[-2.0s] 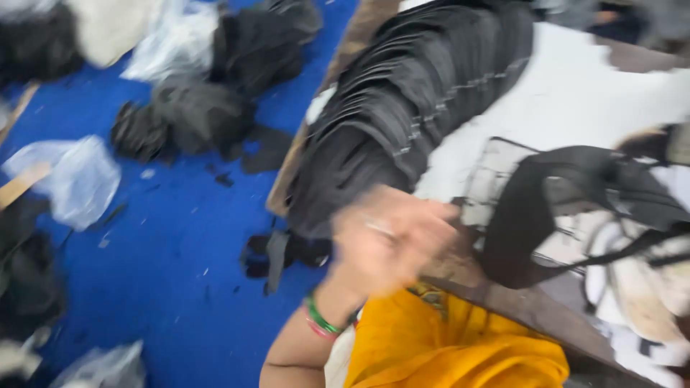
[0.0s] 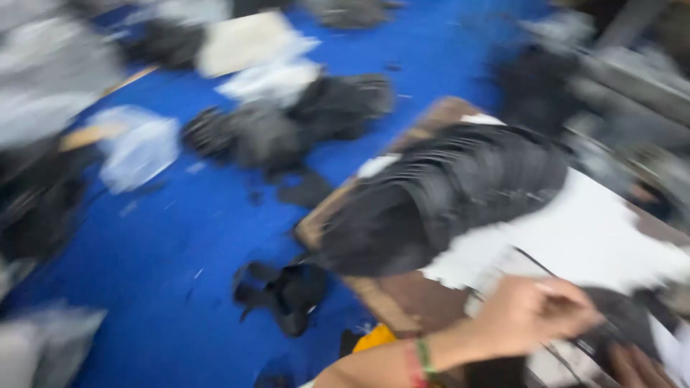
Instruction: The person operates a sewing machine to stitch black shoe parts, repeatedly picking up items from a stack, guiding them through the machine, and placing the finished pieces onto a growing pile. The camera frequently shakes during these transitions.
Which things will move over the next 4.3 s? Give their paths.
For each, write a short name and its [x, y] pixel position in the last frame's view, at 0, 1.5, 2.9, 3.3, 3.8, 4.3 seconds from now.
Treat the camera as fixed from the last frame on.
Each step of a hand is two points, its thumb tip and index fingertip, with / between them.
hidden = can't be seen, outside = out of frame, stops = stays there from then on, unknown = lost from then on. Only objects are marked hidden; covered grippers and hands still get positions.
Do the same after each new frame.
black shoe upper: [615, 329] [633, 326] [625, 311] [625, 312] [617, 311] [617, 315]
small metal scissors: hidden [573, 369] [564, 358] [567, 358] [564, 356] [564, 364]
left hand: [591, 323]/[583, 324] [585, 309]/[574, 304] [589, 309]/[584, 275] [586, 310]/[586, 274] [583, 309]/[582, 272] [566, 318]/[586, 277]
right hand: [643, 370]/[648, 345] [596, 378]/[606, 319] [582, 372]/[610, 315] [588, 372]/[612, 313] [582, 370]/[610, 314] [589, 373]/[608, 320]

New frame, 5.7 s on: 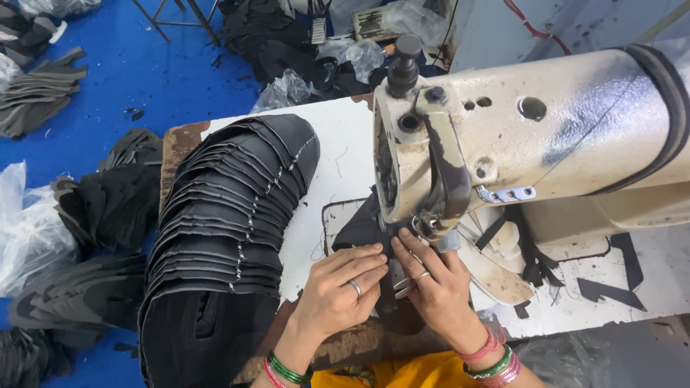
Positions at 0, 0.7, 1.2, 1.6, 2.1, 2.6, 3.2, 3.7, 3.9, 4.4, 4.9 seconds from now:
black shoe upper: [379, 250] [377, 248] [381, 247] [383, 252] [379, 259] [361, 229] [365, 230] [377, 242] [371, 243] stops
small metal scissors: [405, 288] [404, 287] [407, 277] [403, 270] [409, 262] [409, 284] [431, 286] [466, 289] [445, 300] [403, 309] [404, 309]
left hand: [376, 277]/[383, 268] [374, 275]/[380, 267] [379, 270]/[387, 258] [376, 253]/[382, 247] [370, 209]/[372, 206] [366, 228]/[347, 209] [363, 225]/[343, 211] [344, 245]/[355, 231] [364, 267]/[361, 243] [372, 271]/[364, 253] [378, 277]/[371, 264]
right hand: [416, 270]/[394, 240] [411, 264]/[398, 238] [418, 265]/[396, 233] [409, 267]/[405, 238] [425, 255]/[407, 230] [424, 274]/[399, 232] [436, 273]/[421, 237] [459, 244]/[461, 208] [444, 255]/[442, 247] [406, 294]/[390, 258] [418, 300]/[394, 259]

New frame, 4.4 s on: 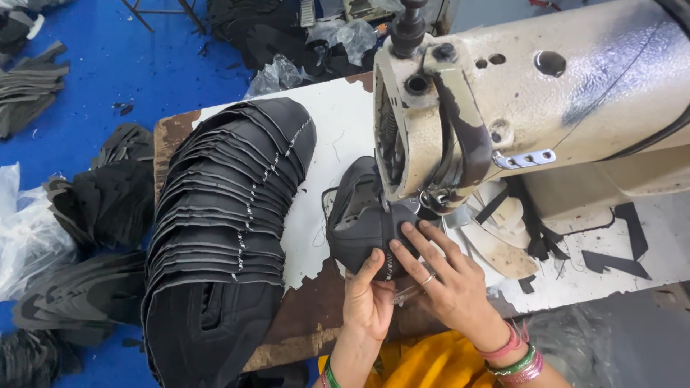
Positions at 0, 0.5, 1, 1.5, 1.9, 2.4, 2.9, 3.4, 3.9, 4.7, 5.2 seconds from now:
black shoe upper: [372, 221] [373, 223] [366, 212] [361, 206] [351, 190] [353, 171] stops
black shoe upper: hidden hidden hidden hidden hidden hidden [210, 333] [284, 362] [416, 342] [405, 265] [392, 270]
small metal scissors: [410, 291] [411, 292] [405, 274] [404, 266] [407, 240] [436, 282] [335, 310] [316, 310] [381, 298] [477, 281] [483, 279]
left hand: [377, 255]/[368, 237] [382, 261]/[375, 249] [376, 244]/[374, 240] [372, 234]/[366, 216] [367, 222]/[353, 216] [338, 246]/[339, 258] [242, 285]/[235, 279] [298, 380]/[292, 372] [393, 309]/[388, 299] [378, 225]/[379, 221] [374, 204]/[375, 200]
right hand: [412, 276]/[394, 241] [425, 282]/[399, 242] [424, 270]/[394, 224] [419, 257]/[397, 219] [426, 241]/[410, 211] [441, 281]/[429, 245] [339, 307]/[307, 289] [301, 321]/[279, 296] [431, 310]/[429, 281] [422, 225]/[419, 206] [442, 229]/[463, 151]

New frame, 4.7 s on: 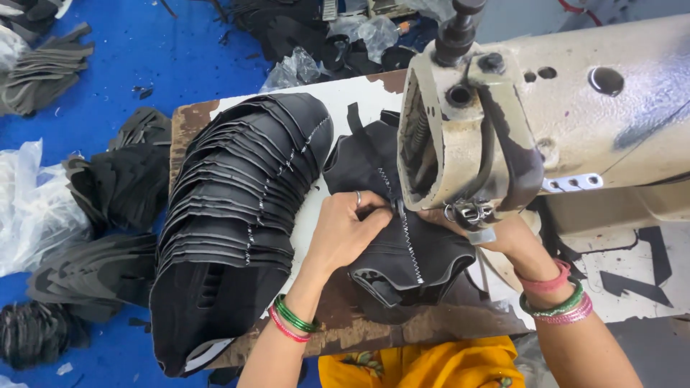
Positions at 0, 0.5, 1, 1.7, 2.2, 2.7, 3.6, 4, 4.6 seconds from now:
black shoe upper: [364, 156] [364, 156] [339, 138] [297, 107] [56, 380] hidden hidden hidden hidden
black shoe upper: [410, 257] [396, 260] [386, 245] [386, 245] [386, 245] [386, 245] [386, 245] [404, 252] [403, 244]
small metal scissors: [482, 278] [487, 276] hidden hidden hidden hidden [488, 294] [431, 285] [429, 283]
left hand: [385, 214]/[387, 211] [383, 193]/[384, 190] [382, 123]/[371, 99] [299, 93]/[267, 91] [46, 380]/outside [229, 343]/[216, 337] [405, 300]/[392, 295] [386, 248]/[381, 246] [396, 225]/[386, 230]
right hand: [430, 218]/[428, 199] [450, 224]/[478, 146] [465, 187]/[448, 165] [482, 188]/[477, 167] [481, 207]/[482, 196] [480, 293]/[488, 292] [475, 289]/[470, 276] [437, 259]/[425, 237] [433, 253]/[424, 234]

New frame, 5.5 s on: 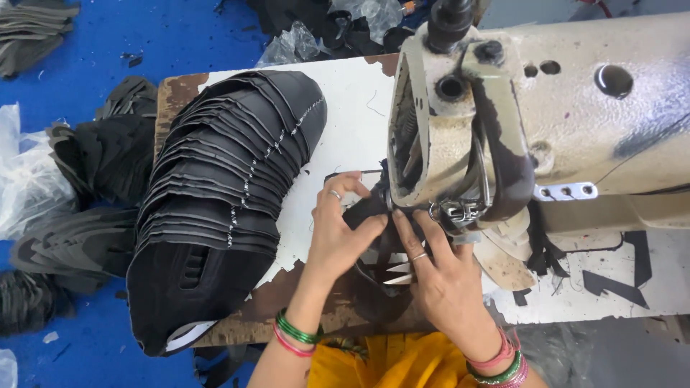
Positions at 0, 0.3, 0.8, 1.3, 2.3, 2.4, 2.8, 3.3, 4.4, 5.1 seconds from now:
black shoe upper: [383, 242] [383, 242] [379, 245] [377, 244] [384, 234] [384, 235] [385, 242] [386, 245] [365, 209] [366, 211]
small metal scissors: [400, 274] [387, 273] [385, 278] [387, 276] [416, 288] [414, 288] [418, 268] [414, 262] [413, 273] [410, 272]
left hand: [379, 218]/[362, 196] [383, 216]/[367, 192] [383, 216]/[367, 194] [383, 214]/[364, 191] [381, 264]/[390, 254] [384, 265]/[391, 254] [386, 243]/[393, 234] [381, 233]/[388, 228] [379, 210]/[358, 193] [376, 205]/[354, 192]
right hand: [424, 269]/[397, 215] [409, 261]/[398, 216] [409, 263]/[397, 219] [410, 268]/[396, 217] [414, 252]/[405, 236] [414, 253]/[405, 235] [418, 254]/[413, 224] [416, 247]/[422, 223] [432, 261]/[403, 217] [429, 264]/[403, 213]

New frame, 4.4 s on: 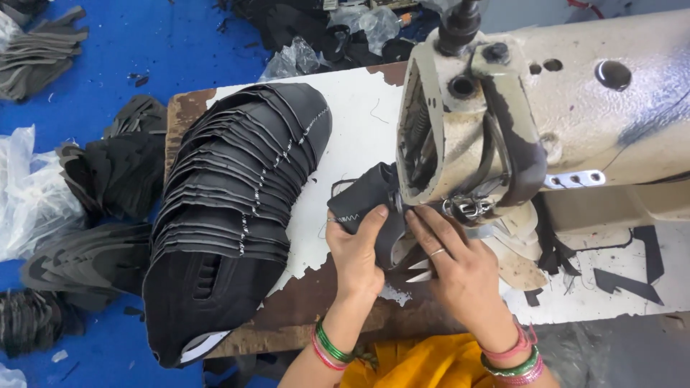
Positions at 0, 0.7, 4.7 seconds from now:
left hand: [386, 210]/[364, 195] [383, 205]/[361, 194] [385, 251]/[364, 226]

